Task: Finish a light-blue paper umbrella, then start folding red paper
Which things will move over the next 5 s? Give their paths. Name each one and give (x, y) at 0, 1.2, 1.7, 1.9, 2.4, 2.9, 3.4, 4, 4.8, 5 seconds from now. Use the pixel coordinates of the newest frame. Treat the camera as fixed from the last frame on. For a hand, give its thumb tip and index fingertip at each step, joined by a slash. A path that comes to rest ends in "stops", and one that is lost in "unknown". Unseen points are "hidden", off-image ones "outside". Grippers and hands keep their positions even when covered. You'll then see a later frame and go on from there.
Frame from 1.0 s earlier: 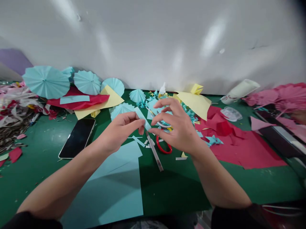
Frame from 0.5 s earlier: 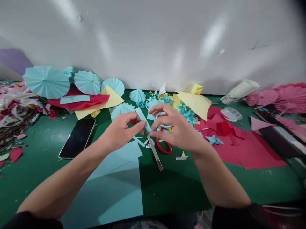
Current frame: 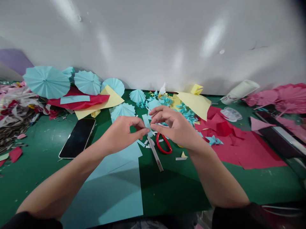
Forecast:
small light-blue paper strip: (148, 125) (156, 119) (160, 120) (161, 118) (163, 123) (159, 121) stops
thin light-blue paper stick: hidden hidden (134, 124) (134, 129) (136, 131) (134, 132) (137, 128) (141, 129) (142, 131) (142, 131)
left hand: (151, 130)/(143, 136) (125, 134)/(127, 135) (133, 128)/(142, 118) (139, 128)/(146, 122) (140, 133)/(147, 124) (143, 120)/(145, 126) (144, 124)/(150, 124) (146, 130)/(158, 118) (147, 132)/(157, 123) (148, 133)/(158, 124)
right hand: (150, 125)/(152, 127) (158, 117)/(162, 121) (160, 116)/(164, 119) (162, 117)/(169, 120) (163, 120)/(173, 122) (160, 122)/(168, 123) (155, 124)/(163, 122) (156, 129)/(170, 126) (155, 128)/(168, 123) (155, 127)/(166, 123)

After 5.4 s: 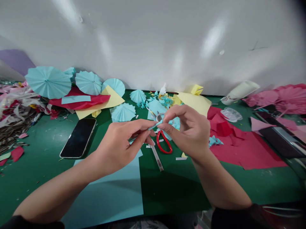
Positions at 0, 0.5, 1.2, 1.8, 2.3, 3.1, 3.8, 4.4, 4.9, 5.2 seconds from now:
small light-blue paper strip: (160, 124) (163, 133) (163, 126) (161, 126) (160, 125) (155, 123) (158, 130) (156, 130) (154, 126) (153, 128)
thin light-blue paper stick: (143, 132) (145, 135) (143, 133) (141, 133) (140, 133) hidden hidden hidden (139, 138) (139, 140)
left hand: (149, 133)/(158, 127) (148, 135)/(157, 129) (145, 131)/(153, 126) (147, 132)/(146, 129) (144, 132)/(145, 131) (136, 129)/(146, 123) (140, 131)/(147, 122) (146, 127)/(147, 132) (151, 128)/(146, 142) (150, 128)/(149, 143)
right hand: (157, 125)/(166, 123) (160, 121)/(162, 121) (154, 126)/(158, 123) (155, 125)/(157, 127) (153, 126)/(155, 127) (154, 124)/(160, 128) (153, 123)/(163, 118) (153, 124)/(165, 121) (155, 126)/(167, 124) (155, 127)/(166, 125)

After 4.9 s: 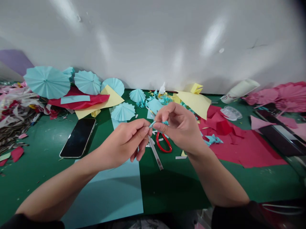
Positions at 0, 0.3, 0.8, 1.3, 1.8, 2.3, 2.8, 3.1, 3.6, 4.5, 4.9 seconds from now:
left hand: (150, 127)/(145, 141) (149, 127)/(148, 142) (151, 126)/(146, 133) (150, 126)/(150, 138) (147, 121)/(146, 133) (148, 122)/(147, 132) (154, 129)/(148, 134) (149, 123)/(149, 136) (153, 127)/(147, 127) (149, 126)/(150, 138) (154, 126)/(147, 129)
right hand: (153, 125)/(166, 122) (154, 126)/(165, 124) (154, 121)/(164, 121) (153, 122)/(163, 122) (152, 122)/(154, 122) (153, 122)/(156, 125) (154, 122)/(159, 126) (153, 122)/(156, 124) (153, 122)/(155, 125) (151, 124)/(154, 125) (153, 121)/(155, 123)

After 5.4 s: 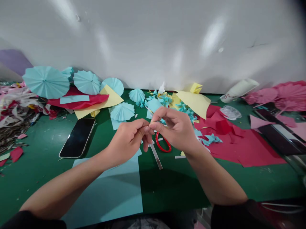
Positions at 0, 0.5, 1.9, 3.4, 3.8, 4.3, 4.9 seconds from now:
thin light-blue paper stick: (137, 140) (138, 146) (124, 135) (124, 135) (124, 135) hidden hidden
pleated light-blue paper umbrella canopy: (122, 112) (122, 112) (122, 112) (128, 104) (139, 113) (143, 116) (144, 116)
scissors with red and yellow handles: (164, 135) (164, 135) (163, 133) (167, 125) (174, 124) (161, 128) (162, 128)
left hand: (149, 126)/(150, 139) (153, 129)/(148, 145) unknown
right hand: (149, 125)/(153, 125) (152, 129)/(153, 131) (161, 131)/(162, 128) (170, 128)/(166, 130) (165, 131)/(176, 118) (157, 135)/(168, 121) (158, 134)/(169, 120)

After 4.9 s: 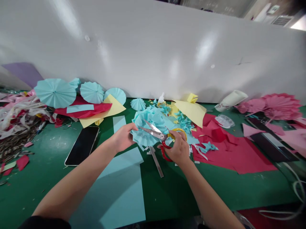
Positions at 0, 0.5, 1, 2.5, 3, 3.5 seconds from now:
pleated light-blue paper umbrella canopy: (148, 127) (148, 127) (148, 127) (149, 128) (151, 127) (161, 136)
scissors with red and yellow handles: (163, 137) (162, 137) (163, 137) (163, 137) (178, 130) (176, 134)
left hand: (138, 129)/(139, 128) (138, 131)/(137, 128) (138, 131)/(139, 127) (139, 131)/(140, 126) (138, 131)/(139, 125) (147, 137)/(160, 135)
right hand: (159, 143)/(169, 130) (159, 143)/(168, 131) (158, 144)/(168, 131) (160, 142)/(169, 132) (169, 136)/(180, 128) (177, 130)/(168, 133)

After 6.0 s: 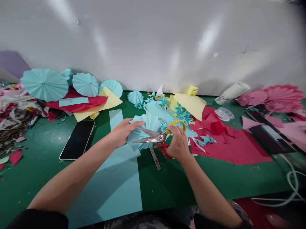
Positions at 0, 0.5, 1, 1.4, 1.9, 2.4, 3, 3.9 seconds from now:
thin light-blue paper stick: hidden hidden hidden hidden hidden (126, 137) (126, 137) (138, 132)
pleated light-blue paper umbrella canopy: (143, 132) (143, 132) (143, 132) (143, 133) (144, 132) (132, 115) (123, 116) (115, 118)
scissors with red and yellow handles: (161, 137) (160, 138) (160, 138) (160, 137) (162, 134) (171, 127) (173, 129) (175, 133)
right hand: (161, 138)/(168, 124) (157, 141)/(166, 126) (156, 141)/(165, 126) (156, 141)/(165, 126) (158, 138)/(168, 125) (167, 129)/(176, 121) (170, 131)/(172, 127) (152, 134)/(147, 134)

